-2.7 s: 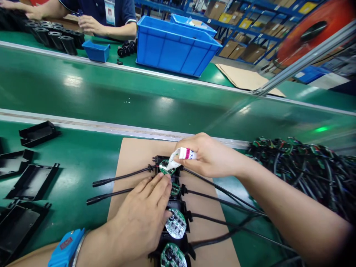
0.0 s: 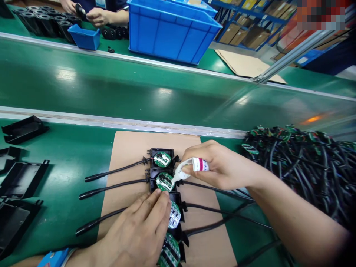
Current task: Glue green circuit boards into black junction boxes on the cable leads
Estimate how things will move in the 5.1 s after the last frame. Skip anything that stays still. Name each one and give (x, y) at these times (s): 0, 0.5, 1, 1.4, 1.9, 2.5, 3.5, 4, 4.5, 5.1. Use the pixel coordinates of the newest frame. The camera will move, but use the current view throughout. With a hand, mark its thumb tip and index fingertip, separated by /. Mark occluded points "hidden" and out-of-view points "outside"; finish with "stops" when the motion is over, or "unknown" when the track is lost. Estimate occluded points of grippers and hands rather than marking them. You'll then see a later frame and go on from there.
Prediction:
white glue tube: (189, 166) (189, 166) (181, 207) (196, 219) (195, 208) (206, 258) (199, 260) outside outside outside
left hand: (163, 226)/(171, 201) (164, 229)/(171, 202) outside/(173, 241) outside/(172, 243) outside/(174, 244) outside outside outside outside outside
right hand: (189, 171)/(190, 177) (188, 169)/(190, 175) (185, 215)/(184, 222) (203, 228)/(206, 239) (201, 214)/(195, 223) outside outside outside outside outside

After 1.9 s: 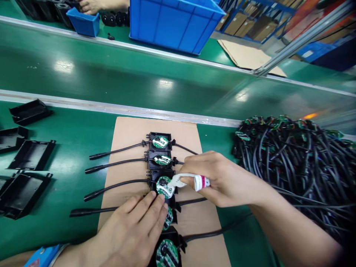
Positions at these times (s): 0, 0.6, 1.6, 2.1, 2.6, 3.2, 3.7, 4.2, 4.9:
white glue tube: (188, 180) (195, 214) (189, 217) (206, 248) (191, 266) (197, 263) outside (222, 123) (219, 130)
left hand: (160, 230)/(169, 207) (156, 264)/(164, 244) outside/(163, 245) outside outside outside outside outside (131, 249)/(134, 251)
right hand: (193, 181)/(187, 187) (197, 216)/(189, 223) (192, 224)/(187, 232) (207, 259)/(190, 262) outside outside outside (235, 121)/(237, 129) (200, 257)/(193, 253)

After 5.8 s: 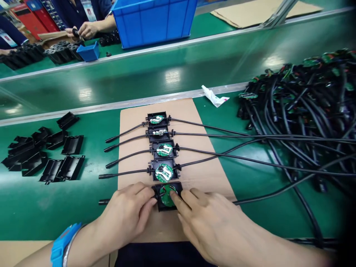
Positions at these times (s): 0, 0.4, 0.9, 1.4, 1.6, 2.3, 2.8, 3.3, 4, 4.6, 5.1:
left hand: (150, 198)/(154, 198) (151, 200)/(153, 207) (145, 199)/(148, 198) (150, 218)/(159, 193) (155, 217)/(165, 194) (161, 215)/(181, 198) (145, 206)/(158, 197) (148, 198)/(154, 201) (143, 178)/(147, 180) (146, 172)/(150, 173) (150, 169)/(148, 179)
right hand: (188, 218)/(174, 200) (191, 217)/(177, 204) (188, 214)/(176, 204) (186, 218)/(171, 195) (198, 217)/(186, 205) (194, 201)/(190, 207) (193, 206)/(180, 196) (154, 220)/(159, 220) (197, 182)/(193, 187) (175, 184)/(169, 174) (176, 181)/(169, 172)

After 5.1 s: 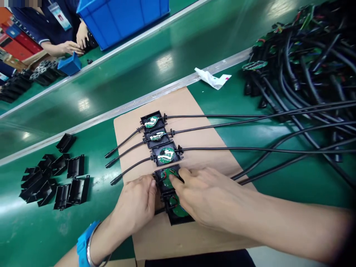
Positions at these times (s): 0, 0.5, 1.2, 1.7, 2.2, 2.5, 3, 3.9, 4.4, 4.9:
left hand: (154, 181)/(154, 192) (152, 181)/(150, 190) (147, 186)/(156, 180) (148, 192)/(157, 177) (157, 197)/(166, 180) (165, 194)/(174, 191) (168, 197)/(181, 181) (144, 166)/(147, 161) (141, 166)/(152, 163) (146, 161)/(153, 161)
right hand: (184, 190)/(175, 180) (183, 190)/(174, 181) (185, 191)/(178, 186) (184, 192)/(174, 180) (202, 197)/(190, 187) (197, 193)/(200, 201) (195, 181)/(193, 187) (189, 152)/(182, 150) (200, 164)/(194, 168) (179, 163)/(172, 160)

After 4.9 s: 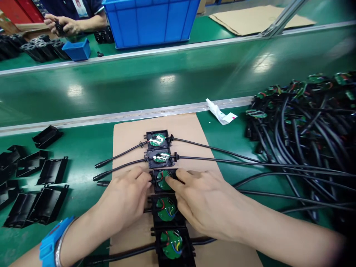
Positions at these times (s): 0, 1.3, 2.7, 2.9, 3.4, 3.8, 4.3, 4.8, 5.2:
round green circuit board with cable leads: (164, 180) (166, 180) (168, 178) (166, 178) (171, 189) (166, 185) stops
left hand: (144, 183)/(151, 183) (143, 199)/(159, 179) (157, 197)/(180, 187) (165, 203)/(181, 188) (153, 192)/(174, 178) (138, 164)/(144, 163) (144, 163)/(147, 162) (141, 163)/(147, 165) (140, 164)/(146, 158)
right hand: (181, 194)/(172, 187) (193, 195)/(187, 191) (190, 182)/(183, 183) (192, 181)/(185, 189) (196, 175)/(185, 181) (194, 166)/(185, 164) (176, 167)/(170, 165) (172, 166)/(167, 163) (172, 168)/(169, 169)

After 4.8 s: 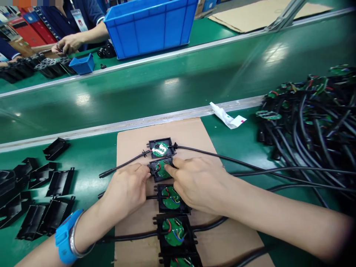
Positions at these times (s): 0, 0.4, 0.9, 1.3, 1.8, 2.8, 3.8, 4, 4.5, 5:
round green circuit board with cable leads: (160, 149) (160, 149) (160, 149) (160, 149) (160, 149) (160, 149) (160, 149) (160, 149) (160, 149) (164, 142)
left hand: (143, 175)/(149, 177) (143, 175)/(149, 169) (146, 182)/(158, 165) (160, 183)/(166, 183) (159, 185)/(174, 172) (161, 185)/(175, 173) (158, 194)/(177, 172) (156, 194)/(178, 172) (157, 186)/(172, 163) (142, 147)/(144, 146)
right hand: (176, 178)/(171, 174) (176, 180)/(173, 180) (190, 180)/(180, 175) (186, 180)/(195, 189) (187, 171)/(186, 178) (185, 171)/(185, 180) (184, 168)/(182, 170) (185, 167)/(183, 171) (188, 166)/(182, 170) (191, 151)/(187, 153)

